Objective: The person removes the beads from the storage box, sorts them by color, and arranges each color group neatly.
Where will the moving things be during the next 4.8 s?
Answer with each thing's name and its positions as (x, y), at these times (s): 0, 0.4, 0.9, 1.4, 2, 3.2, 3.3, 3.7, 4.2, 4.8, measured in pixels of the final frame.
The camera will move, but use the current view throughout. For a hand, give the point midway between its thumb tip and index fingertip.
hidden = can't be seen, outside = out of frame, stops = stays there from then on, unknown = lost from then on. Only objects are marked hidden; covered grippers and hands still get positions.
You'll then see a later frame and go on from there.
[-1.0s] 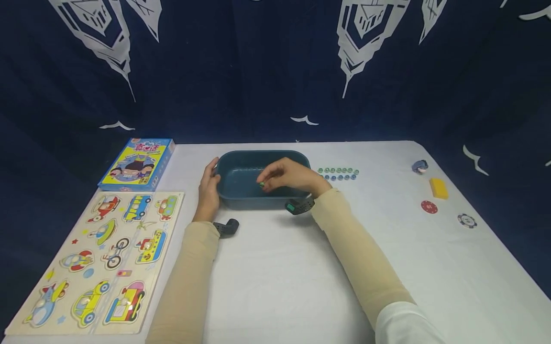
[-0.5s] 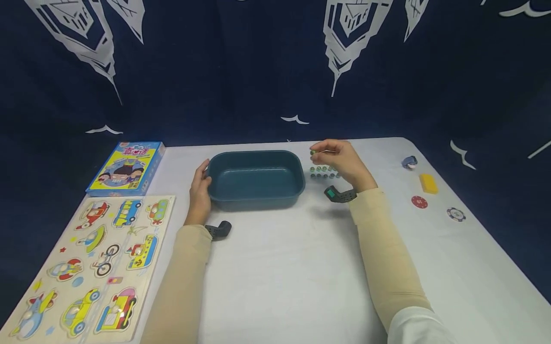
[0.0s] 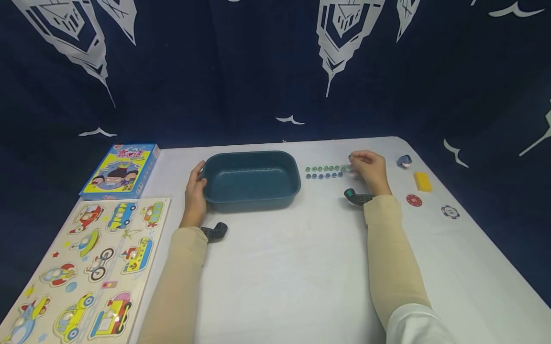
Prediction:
green glass bead: (350, 157) (349, 167) stops
blue glass bead: hidden hidden hidden hidden hidden (234, 185) (243, 183) (287, 162) (337, 161) (347, 174)
right hand: (356, 157) (357, 166) (356, 158) (313, 154) (249, 187) (241, 187) (249, 182) (294, 162) (344, 162) (353, 174)

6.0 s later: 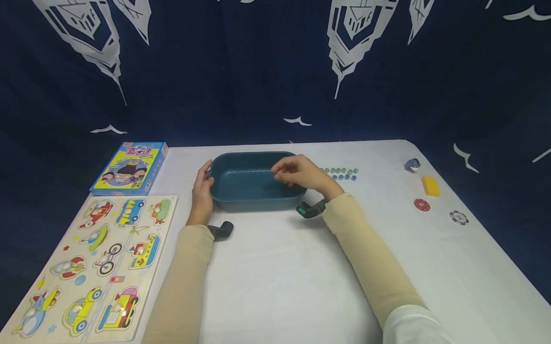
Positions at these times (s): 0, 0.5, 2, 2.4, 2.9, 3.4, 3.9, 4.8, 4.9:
green glass bead: hidden hidden (299, 161) (347, 148) (368, 165) (363, 170) stops
right hand: (280, 174) (241, 197) (304, 163) (350, 149) (375, 165) (371, 170) (366, 150) (263, 184) (256, 190)

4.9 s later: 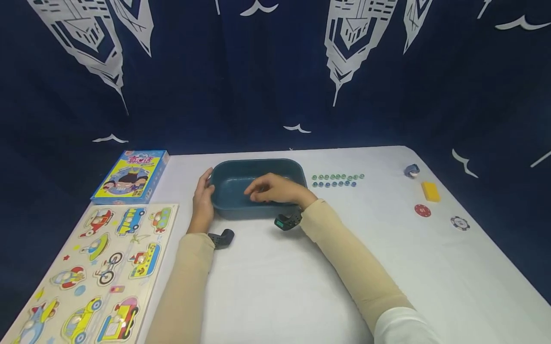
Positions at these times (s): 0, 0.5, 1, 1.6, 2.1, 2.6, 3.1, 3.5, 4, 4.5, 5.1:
blue glass bead: hidden hidden hidden (267, 184) (332, 165) (362, 177) (361, 185) stops
right hand: (255, 197) (238, 209) (238, 209) (274, 186) (337, 168) (369, 177) (368, 185) (366, 174) (318, 174) (284, 184) (238, 208)

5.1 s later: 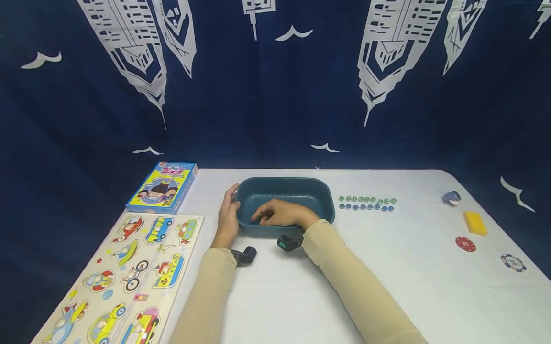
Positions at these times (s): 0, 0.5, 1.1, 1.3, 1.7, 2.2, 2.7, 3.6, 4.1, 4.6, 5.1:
blue glass bead: hidden hidden hidden hidden (294, 213) (351, 196) (401, 194) (399, 207) stops
right hand: (263, 223) (259, 229) (309, 227) (311, 227) (302, 217) (359, 199) (408, 195) (408, 206) (373, 190) (326, 206) (318, 224)

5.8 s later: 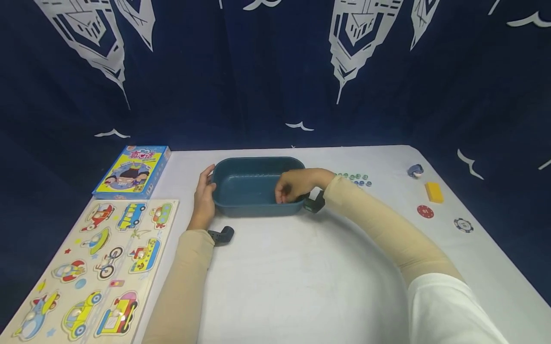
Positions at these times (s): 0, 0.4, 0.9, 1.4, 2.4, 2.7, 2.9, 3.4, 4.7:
blue glass bead: hidden (289, 178) (353, 156) (379, 173) (378, 182) stops
right hand: (290, 202) (297, 180) (360, 159) (386, 173) (370, 163) (331, 166) (313, 169) (294, 177) (293, 184)

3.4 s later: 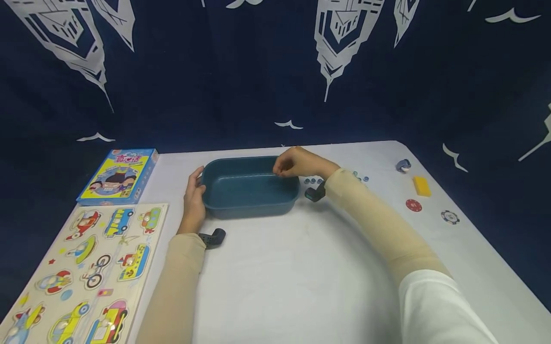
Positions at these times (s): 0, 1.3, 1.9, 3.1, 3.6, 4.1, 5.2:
blue glass bead: hidden (276, 182) (307, 153) (375, 178) stops
right hand: (284, 176) (283, 183) (314, 152) (383, 178) (386, 166) (321, 160) (270, 198)

